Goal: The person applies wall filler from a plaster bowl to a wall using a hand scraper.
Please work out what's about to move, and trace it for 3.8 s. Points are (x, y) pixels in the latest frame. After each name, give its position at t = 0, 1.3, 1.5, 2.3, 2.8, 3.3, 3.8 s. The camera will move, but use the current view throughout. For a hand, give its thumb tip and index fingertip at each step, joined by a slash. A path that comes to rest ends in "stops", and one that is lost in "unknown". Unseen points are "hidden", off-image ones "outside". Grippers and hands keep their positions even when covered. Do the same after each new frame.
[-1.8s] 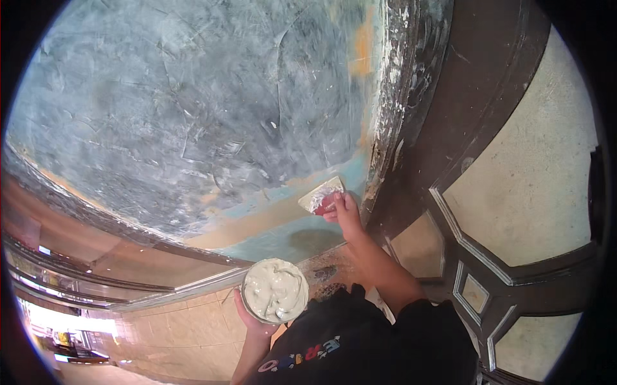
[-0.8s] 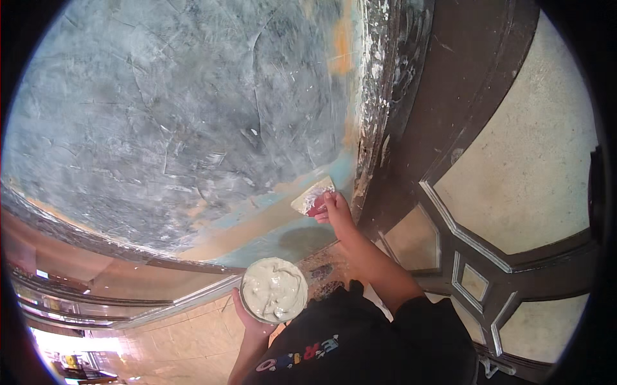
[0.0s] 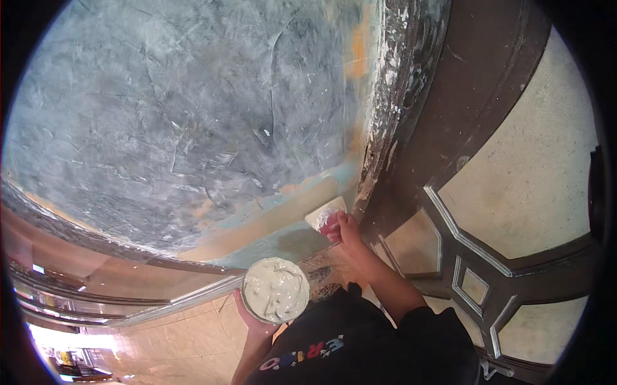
round bowl of plaster: (276, 290) (277, 293) (280, 295) (273, 305) (261, 313) (248, 312) (251, 309)
red hand scraper: (327, 216) (333, 218) (319, 198) (317, 228) (313, 232) (307, 234) (321, 227)
left hand: (235, 289)/(262, 271) (237, 292)/(264, 272) (245, 298)/(265, 276) (233, 306)/(259, 286) (222, 313)/(247, 292) (212, 314)/(236, 294) (246, 324)/(233, 292)
right hand: (339, 210)/(334, 217) (341, 211)/(337, 219) (333, 197)/(330, 203) (321, 225)/(320, 227) (319, 227)/(317, 234) (313, 228)/(311, 235) (327, 228)/(327, 231)

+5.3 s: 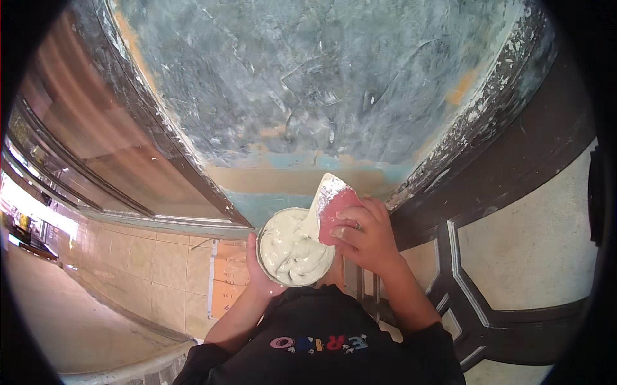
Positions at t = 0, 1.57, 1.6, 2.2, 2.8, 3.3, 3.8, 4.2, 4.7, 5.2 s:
round bowl of plaster: hidden (280, 233) (278, 233) (292, 245) (281, 241) (288, 240) (287, 240) (286, 242) (283, 246) (279, 251)
red hand scraper: (333, 206) (323, 200) (323, 202) (349, 213) (361, 198) (353, 203) (350, 211) (352, 212) (349, 217) (317, 200)
right hand: (340, 245)/(340, 235) (337, 223)/(331, 215) (340, 223)/(334, 214) (357, 215)/(355, 218) (371, 199)/(363, 201) (365, 204)/(357, 206) (361, 209)/(353, 212) (360, 209)/(353, 213) (356, 216)/(350, 219) (326, 204)/(331, 202)

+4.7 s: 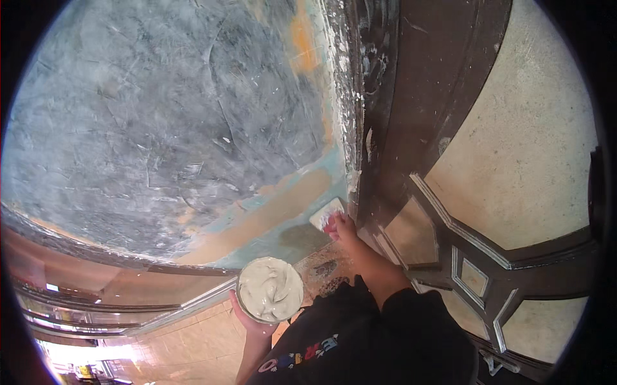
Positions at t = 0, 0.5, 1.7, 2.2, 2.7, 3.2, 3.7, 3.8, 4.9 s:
round bowl of plaster: (270, 290) (269, 295) (261, 301) (266, 299) (275, 297) (283, 296) (291, 292) (291, 293) (273, 305)
red hand scraper: (328, 217) (283, 227) (327, 210) (328, 211) (327, 216) (321, 205) (319, 204) (329, 215) (311, 217)
left hand: (231, 292)/(255, 272) (230, 296)/(253, 275) (237, 308)/(243, 286) (229, 306)/(249, 281) unknown
right hand: (333, 211)/(331, 216) (292, 226)/(296, 220) (333, 203)/(332, 208) (334, 203)/(332, 208) (329, 210)/(330, 211) (326, 204)/(325, 204) (324, 202)/(323, 202) (329, 213)/(329, 213) (316, 212)/(314, 214)

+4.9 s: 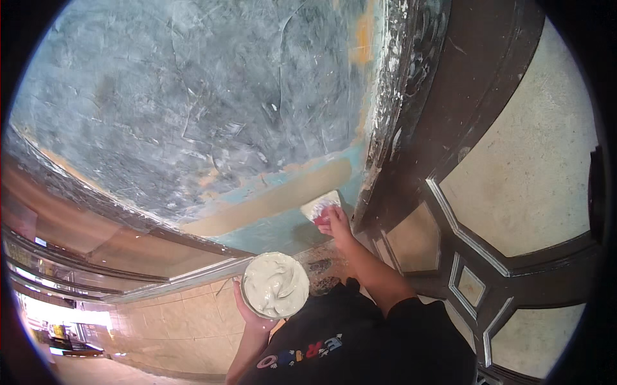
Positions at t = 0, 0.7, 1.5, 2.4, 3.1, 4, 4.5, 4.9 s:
round bowl of plaster: (275, 286) (263, 278) (274, 263) (283, 264) (284, 266) (278, 266) stops
red hand scraper: (322, 208) (317, 212) (281, 248) (284, 233) (326, 230) (333, 178) stops
left hand: (236, 282)/(263, 264) (223, 279)/(248, 258) (227, 268)/(261, 240) (235, 265)/(270, 242) (242, 265)/(273, 246) (237, 263)/(264, 244) (237, 260)/(264, 241) unknown
right hand: (327, 204)/(325, 206) (328, 219)/(329, 216) (281, 241)/(282, 215) (279, 230)/(284, 205) (334, 226)/(333, 225) (348, 176)/(340, 182) stops

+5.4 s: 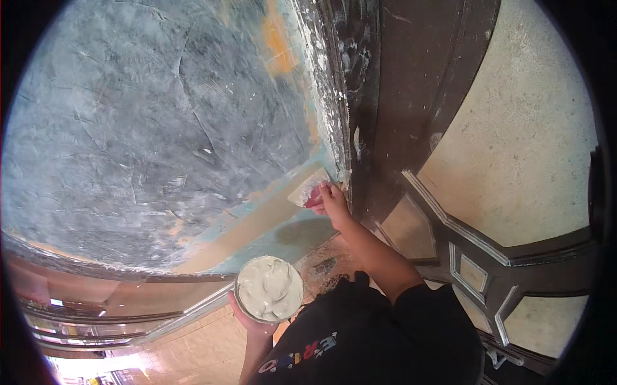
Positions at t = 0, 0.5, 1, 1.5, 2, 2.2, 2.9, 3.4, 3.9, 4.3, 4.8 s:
round bowl of plaster: (269, 290) (269, 290) (271, 290) (280, 286) (266, 285) (256, 286) (254, 306) (251, 308) (260, 300) (266, 300) (272, 300)
red hand scraper: (310, 190) (322, 200) (331, 211) (341, 207) (306, 226) (290, 237) (221, 288) (221, 279) (325, 238) (319, 181) (312, 182)
left hand: (229, 293)/(251, 271) (229, 294)/(250, 272) (230, 294)/(251, 274) (234, 292)/(256, 271) (227, 293)/(250, 268) (216, 297)/(239, 269) (210, 306)/(239, 283) (211, 307)/(238, 287) (220, 301)/(247, 280) (226, 304)/(249, 281) (230, 304)/(253, 281)
right hand: (321, 185)/(316, 190) (330, 193)/(326, 198) (337, 203)/(334, 209) (337, 204)/(336, 207) (321, 227)/(323, 223) (305, 237)/(303, 226) (223, 281)/(209, 273) (229, 272)/(214, 263) (330, 228)/(329, 234) (333, 172)/(326, 181) (329, 177)/(322, 182)

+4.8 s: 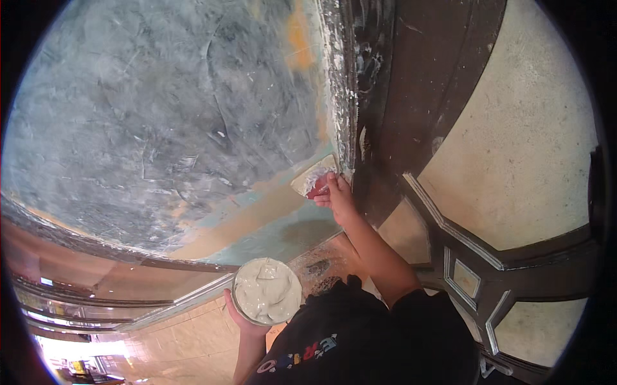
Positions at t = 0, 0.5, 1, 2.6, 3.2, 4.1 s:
round bowl of plaster: (266, 292) (269, 290) (272, 288) (275, 287) (276, 285) (279, 283)
red hand scraper: (315, 179) (317, 188) (318, 184) (310, 195) (323, 201) (295, 192)
right hand: (332, 175)/(325, 181) (331, 183)/(325, 189) (331, 179)/(325, 185) (314, 190)/(312, 190) (329, 195)/(326, 198) (311, 189)/(308, 189)

